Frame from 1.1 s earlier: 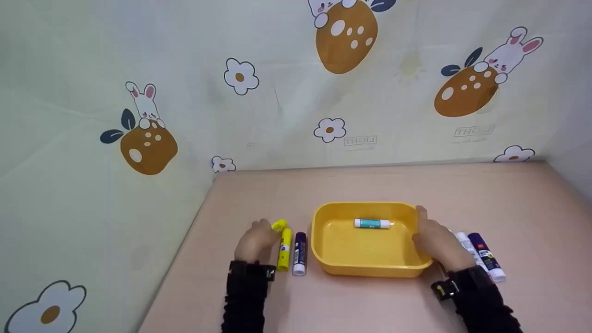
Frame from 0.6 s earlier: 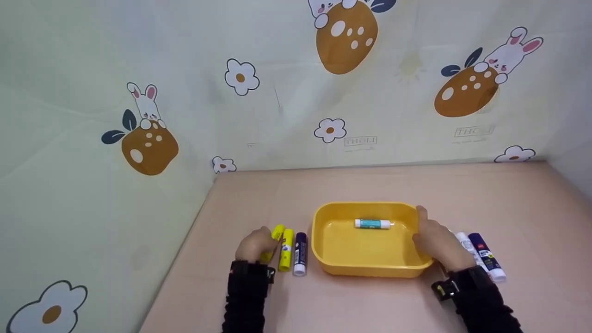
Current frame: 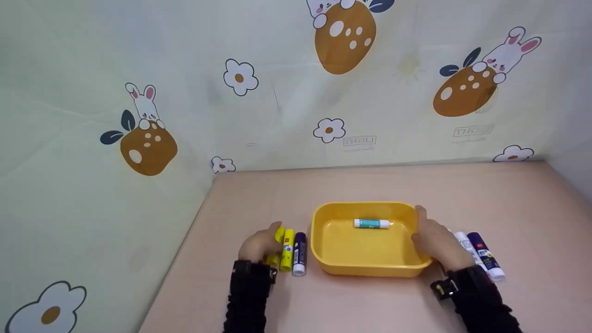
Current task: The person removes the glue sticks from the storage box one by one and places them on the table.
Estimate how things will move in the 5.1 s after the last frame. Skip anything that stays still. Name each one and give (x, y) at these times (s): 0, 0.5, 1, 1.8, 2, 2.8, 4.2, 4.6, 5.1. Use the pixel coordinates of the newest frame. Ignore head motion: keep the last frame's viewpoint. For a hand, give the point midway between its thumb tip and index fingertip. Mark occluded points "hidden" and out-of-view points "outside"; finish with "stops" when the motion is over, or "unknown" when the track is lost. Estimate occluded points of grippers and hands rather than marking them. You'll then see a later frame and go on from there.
white and teal glue stick: (372, 223) (372, 223) (372, 223) (372, 223) (372, 223) (372, 223) (368, 236) (367, 237) (363, 237)
left hand: (277, 240) (279, 241) (280, 229) (357, 232) (363, 239) (367, 244) (357, 248) (367, 247) (357, 250)

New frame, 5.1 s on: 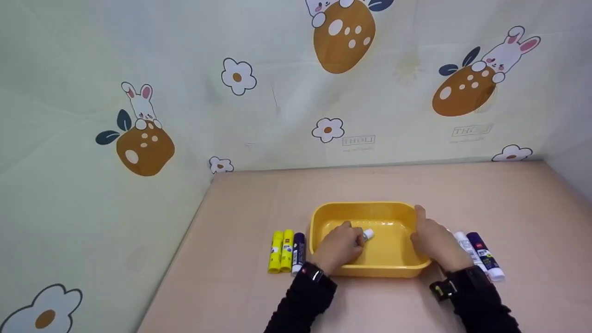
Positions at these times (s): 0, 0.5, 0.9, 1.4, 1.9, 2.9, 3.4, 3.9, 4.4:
white and teal glue stick: (363, 238) (357, 237) (348, 233) (330, 226) (295, 226) (264, 239) (264, 261) stops
left hand: (356, 250) (360, 235) (356, 226) (335, 221) (297, 222) (258, 239) (267, 246) (269, 245) unknown

